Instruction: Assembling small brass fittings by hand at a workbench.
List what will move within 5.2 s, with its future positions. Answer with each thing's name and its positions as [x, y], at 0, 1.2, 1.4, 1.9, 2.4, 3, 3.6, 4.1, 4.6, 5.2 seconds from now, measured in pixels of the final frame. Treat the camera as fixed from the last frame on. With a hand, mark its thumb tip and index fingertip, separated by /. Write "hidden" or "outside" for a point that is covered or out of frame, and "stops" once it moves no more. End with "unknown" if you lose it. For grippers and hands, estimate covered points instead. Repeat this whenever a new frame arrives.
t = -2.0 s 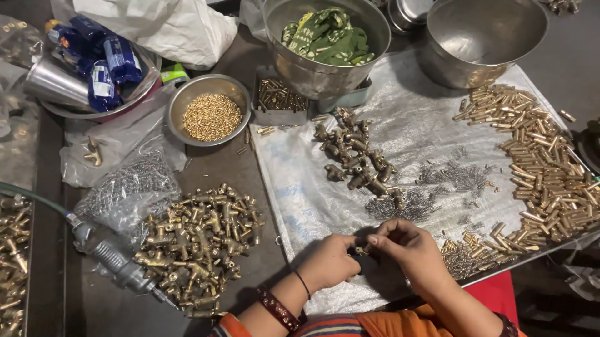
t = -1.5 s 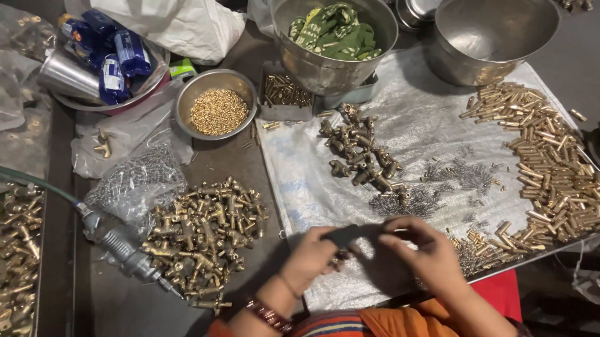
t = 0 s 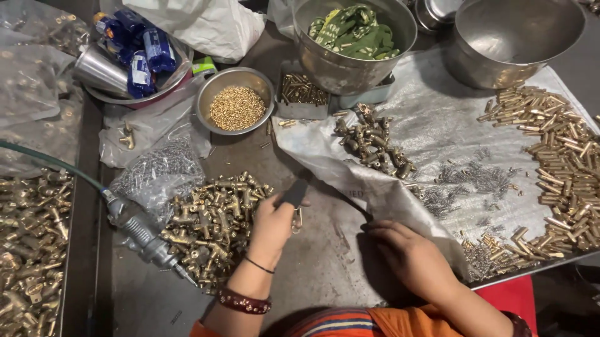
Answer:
brass valve body: [295, 215] [293, 254] [281, 256] [373, 241] [375, 245] [370, 241] [368, 243] [370, 248] [359, 261] [356, 270]
brass valve body: [415, 192] [415, 192] [415, 192] [415, 192] [415, 192] [415, 192] [415, 192] [415, 192] [410, 192] [365, 245]
left hand: [300, 193]/[309, 201] [302, 262]/[297, 246] [295, 256]/[287, 243] [370, 212]/[381, 226] [375, 225]/[382, 249] [365, 216]/[378, 244] [364, 222]/[371, 236] [366, 232]/[368, 245] [370, 234]/[383, 243] [377, 248]/[388, 246]
right hand: [381, 250]/[371, 233] [417, 259]/[409, 249] [389, 267]/[377, 251] [419, 264]/[406, 253] [529, 215]/[527, 203] [474, 206]/[475, 198] [381, 246]/[381, 236] [381, 250]/[385, 240] [411, 197]/[417, 186] [461, 211]/[462, 200]

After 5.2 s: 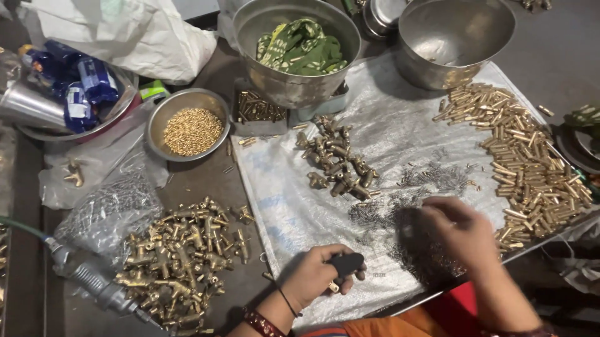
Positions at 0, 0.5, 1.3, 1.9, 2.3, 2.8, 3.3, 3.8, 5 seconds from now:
brass valve body: [333, 286] [339, 282] [339, 278] [339, 274] [347, 279] [347, 284] [336, 278] [332, 274] [333, 271]
brass valve body: [341, 257] [343, 255] [348, 266] [343, 246] [354, 250] [353, 258] [349, 263] [344, 259] [340, 254]
left hand: [351, 261]/[363, 257] [360, 257]/[364, 259] [356, 278]/[363, 271] [353, 250]/[362, 246] [355, 264]/[363, 251] [354, 271]/[362, 261] [357, 254]/[364, 264] [346, 244]/[359, 254] [339, 233]/[350, 242]
right hand: [428, 213]/[429, 203] [480, 223]/[488, 212] [368, 268]/[369, 261] [480, 225]/[482, 213] [383, 247]/[376, 237] [371, 245]/[365, 240] [390, 245]/[386, 232] [453, 233]/[457, 226] [353, 248]/[355, 239]

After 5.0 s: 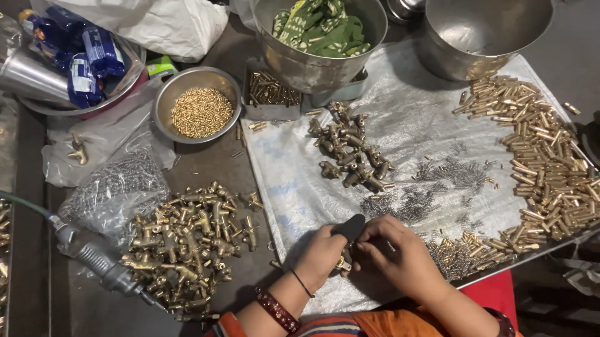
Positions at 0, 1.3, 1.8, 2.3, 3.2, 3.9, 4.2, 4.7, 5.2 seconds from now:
brass valve body: [342, 267] [349, 267] [350, 269] [351, 272] [355, 279] [341, 278] stops
brass valve body: [373, 183] [361, 185] [356, 245] [358, 237] [364, 249] [357, 249] [355, 259] [343, 254] [346, 252]
left hand: [350, 229]/[361, 238] [360, 243]/[370, 238] [364, 257]/[373, 239] [365, 250]/[375, 238] [361, 265]/[369, 247] [357, 251]/[364, 259] [353, 246]/[364, 257] [343, 234]/[355, 246] [342, 229]/[361, 247]
right hand: [366, 245]/[369, 236] [362, 202]/[365, 189] [384, 239]/[383, 230] [525, 217]/[526, 210] [392, 235]/[386, 219] [374, 255]/[373, 227] [392, 242]/[392, 215] [490, 239]/[488, 226] [473, 239]/[468, 230]

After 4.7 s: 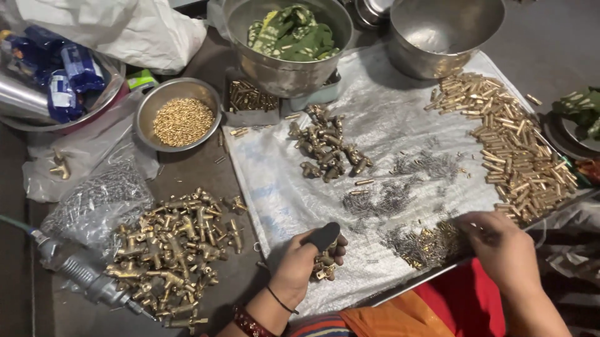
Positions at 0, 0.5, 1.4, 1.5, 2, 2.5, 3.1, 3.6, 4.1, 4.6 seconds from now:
brass valve body: [360, 167] [360, 167] [360, 167] [360, 167] [360, 167] [360, 167] [365, 165] [328, 236] [333, 243] [328, 241]
left hand: [328, 231]/[340, 242] [327, 226]/[346, 243] [328, 230]/[337, 232] [330, 229]/[338, 232] [333, 240]/[342, 238] [204, 229]/[180, 204] [347, 250]/[355, 244] [331, 255]/[339, 235] [331, 262]/[347, 246] [330, 259]/[341, 241]
right hand: [470, 228]/[467, 217] [453, 230]/[449, 221] [345, 249]/[344, 237] [344, 251]/[341, 238] [345, 253]/[348, 242] [389, 250]/[389, 241] [369, 177]/[365, 165] [351, 210]/[350, 195] [337, 204]/[335, 195] [339, 242]/[339, 232]

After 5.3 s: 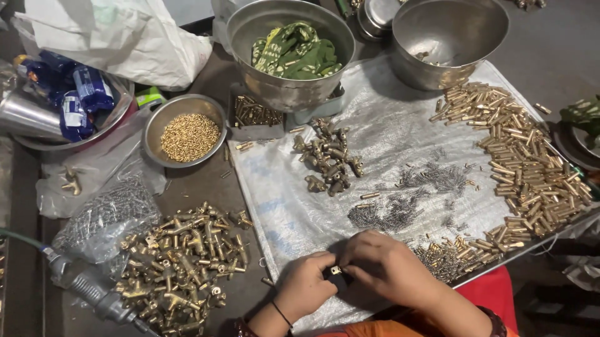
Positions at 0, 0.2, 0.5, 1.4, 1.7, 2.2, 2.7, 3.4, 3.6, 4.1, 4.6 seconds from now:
brass valve body: [337, 270] [340, 260] [332, 262] [326, 266] [326, 273] [347, 266] [334, 258] [331, 263] [328, 255] [328, 249] [329, 256]
left hand: [337, 280]/[340, 264] [331, 283]/[341, 256] [328, 282]/[344, 259] [331, 263]/[336, 273] [331, 258]/[339, 271] [346, 252]/[353, 271] [330, 232]/[343, 256] [332, 249]/[344, 249] [324, 241]/[335, 245] [321, 241]/[335, 243] [324, 246]/[338, 245]
right hand: [350, 272]/[346, 262] [374, 228]/[369, 219] [372, 198]/[366, 188] [344, 266]/[339, 236] [439, 237]/[441, 222] [449, 244]/[445, 233] [360, 256]/[358, 246] [346, 266]/[346, 254] [345, 247]/[343, 236] [336, 257]/[341, 242] [338, 257]/[342, 246]

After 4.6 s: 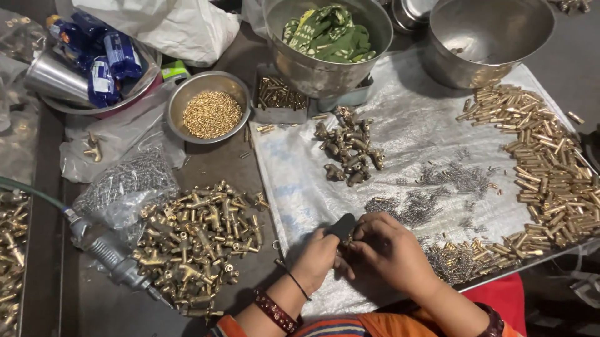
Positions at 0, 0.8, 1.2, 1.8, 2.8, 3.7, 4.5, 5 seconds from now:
brass valve body: [347, 244] [339, 233] [353, 244] [357, 242] [351, 249] [359, 248] stops
left hand: [340, 235]/[354, 236] [352, 245]/[357, 233] [351, 263]/[365, 245] [353, 260]/[368, 241] [353, 266]/[367, 254] [350, 268]/[373, 253] [350, 266]/[364, 248] [353, 268]/[363, 259]
right hand: [356, 246]/[361, 236] [364, 231]/[359, 213] [491, 231]/[488, 218] [407, 239]/[405, 230] [366, 250]/[363, 243] [516, 238]/[518, 227] [385, 251]/[379, 243] [372, 245]/[366, 237]

